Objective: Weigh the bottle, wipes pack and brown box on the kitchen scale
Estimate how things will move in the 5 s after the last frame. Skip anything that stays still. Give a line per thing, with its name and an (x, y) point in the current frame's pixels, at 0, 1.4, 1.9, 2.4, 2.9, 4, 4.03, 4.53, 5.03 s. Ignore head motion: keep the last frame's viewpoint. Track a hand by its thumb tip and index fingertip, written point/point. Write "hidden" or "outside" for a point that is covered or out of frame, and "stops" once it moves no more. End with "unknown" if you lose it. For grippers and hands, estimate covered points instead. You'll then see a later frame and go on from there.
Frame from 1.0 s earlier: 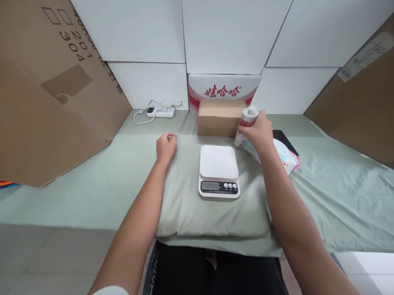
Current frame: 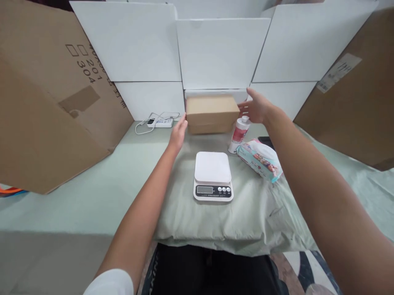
white bottle with pink label: (239, 134) (239, 134) (239, 134) (239, 134) (239, 134) (240, 134) (241, 132) (253, 129) (254, 127)
small brown cardboard box: (212, 114) (210, 151) (212, 153) (212, 152) (191, 118) (200, 127) stops
left hand: (185, 116)/(185, 109) (172, 180)/(164, 161) (179, 181)/(169, 160) (178, 181)/(170, 161) (163, 134)/(155, 117) (176, 137)/(169, 127) (176, 137)/(169, 127) (176, 136)/(171, 127) (178, 137)/(173, 128)
right hand: (244, 86)/(233, 104) (238, 170)/(243, 151) (240, 166)/(243, 149) (240, 168)/(247, 148) (211, 130)/(216, 114) (236, 126)/(242, 123) (237, 125)/(244, 122) (248, 122)/(258, 115) (249, 117)/(261, 105)

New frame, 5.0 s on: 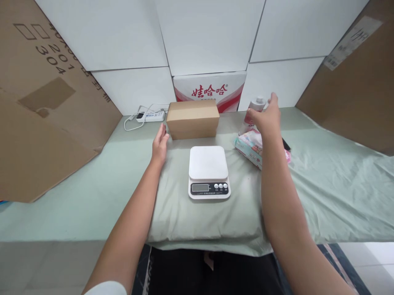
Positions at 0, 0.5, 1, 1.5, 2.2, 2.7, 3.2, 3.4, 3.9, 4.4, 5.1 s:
colorful wet wipes pack: (257, 148) (257, 148) (257, 150) (258, 150) (244, 148) (210, 147) (204, 152) (206, 152) stops
left hand: (169, 132)/(163, 122) (169, 132)/(164, 123) (166, 130)/(162, 122) (165, 131)/(161, 123) (190, 143)/(192, 131) (186, 140)/(194, 126) (193, 161)/(194, 135) (194, 165)/(192, 138) (189, 167)/(189, 139) (189, 167)/(188, 137) (193, 169)/(189, 135)
right hand: (246, 104)/(260, 89) (221, 103)/(217, 103) (255, 156)/(263, 137) (256, 160)/(272, 140) (251, 146)/(253, 144) (219, 154)/(225, 129) (213, 166)/(213, 135) (214, 169)/(214, 132) (225, 167)/(222, 137) (227, 165)/(224, 137) (222, 167)/(221, 136)

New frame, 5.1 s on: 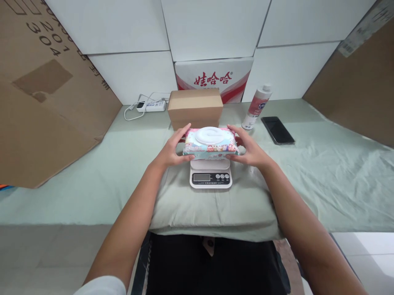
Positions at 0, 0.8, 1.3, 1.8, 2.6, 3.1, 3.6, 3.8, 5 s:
white bottle with pink label: (257, 107) (257, 107) (257, 107) (242, 114) (215, 129) (215, 129) (215, 129) (215, 129) (250, 108)
colorful wet wipes pack: (211, 143) (292, 165) (285, 161) stops
left hand: (195, 159)/(192, 124) (290, 189)/(276, 151) (264, 161)/(254, 132) (175, 132)/(176, 127) (177, 132)/(178, 127) (170, 131)/(172, 130) (168, 132)/(170, 133) stops
right hand: (225, 157)/(225, 126) (319, 170)/(303, 144) (290, 129)/(290, 123) unknown

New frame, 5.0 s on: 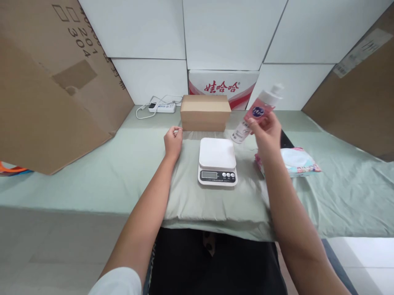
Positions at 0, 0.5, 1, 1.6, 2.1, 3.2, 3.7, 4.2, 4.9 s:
white bottle with pink label: (258, 113) (274, 118) (274, 124) (277, 123) stops
small brown cardboard box: (205, 113) (205, 113) (205, 113) (205, 112) (207, 106) (223, 133) stops
left hand: (180, 130)/(182, 132) (179, 130)/(182, 132) (178, 129)/(180, 129) (188, 127)/(183, 116) (180, 122)/(177, 111) (184, 148)/(188, 139) stops
right hand: (246, 117)/(254, 113) (264, 123)/(270, 116) (277, 120)/(290, 113) (225, 109)/(225, 111) (224, 122)/(232, 109) (243, 149)/(255, 140) (249, 149)/(261, 134) (253, 149)/(267, 132) (253, 147)/(257, 133)

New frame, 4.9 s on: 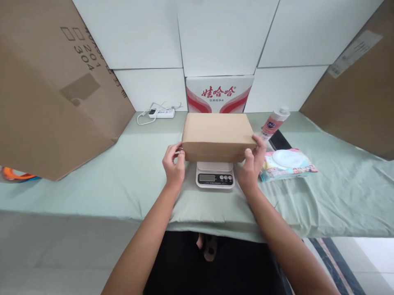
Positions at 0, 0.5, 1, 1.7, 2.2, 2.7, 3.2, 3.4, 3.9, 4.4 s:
small brown cardboard box: (218, 137) (193, 104) (177, 122) stops
colorful wet wipes pack: (286, 164) (286, 164) (286, 164) (286, 164) (286, 164) (284, 166) (229, 140) (218, 145) stops
left hand: (182, 151)/(185, 144) (161, 117)/(163, 112) (153, 133)/(154, 128) (167, 133)/(165, 127) (280, 181)/(275, 150) (276, 184)/(277, 154) (220, 155)/(221, 126) (209, 158)/(208, 132) (205, 162)/(202, 132) (204, 161)/(198, 132)
right hand: (247, 150)/(251, 136) (225, 105)/(223, 104) (197, 111)/(199, 117) (319, 166)/(323, 161) (301, 157)/(297, 165) unknown

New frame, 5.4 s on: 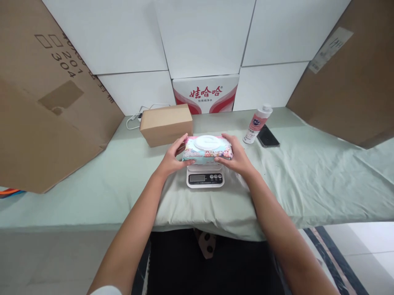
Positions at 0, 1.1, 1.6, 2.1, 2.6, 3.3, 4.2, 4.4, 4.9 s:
white bottle with pink label: (257, 124) (257, 124) (226, 121) (204, 134) stops
colorful wet wipes pack: (207, 148) (266, 164) stops
left hand: (196, 162)/(188, 133) (161, 148)/(161, 138) (154, 153)/(155, 146) (153, 153)/(154, 145) (149, 152)/(148, 144) (153, 151)/(153, 145) (158, 152)/(158, 145) stops
right hand: (213, 159)/(219, 134) (256, 125)/(260, 116) (218, 126)/(224, 117) (195, 138)/(204, 122) (223, 133)/(217, 139) (223, 131)/(218, 138) (199, 141)/(205, 128) (198, 142)/(203, 129) (196, 143)/(202, 132)

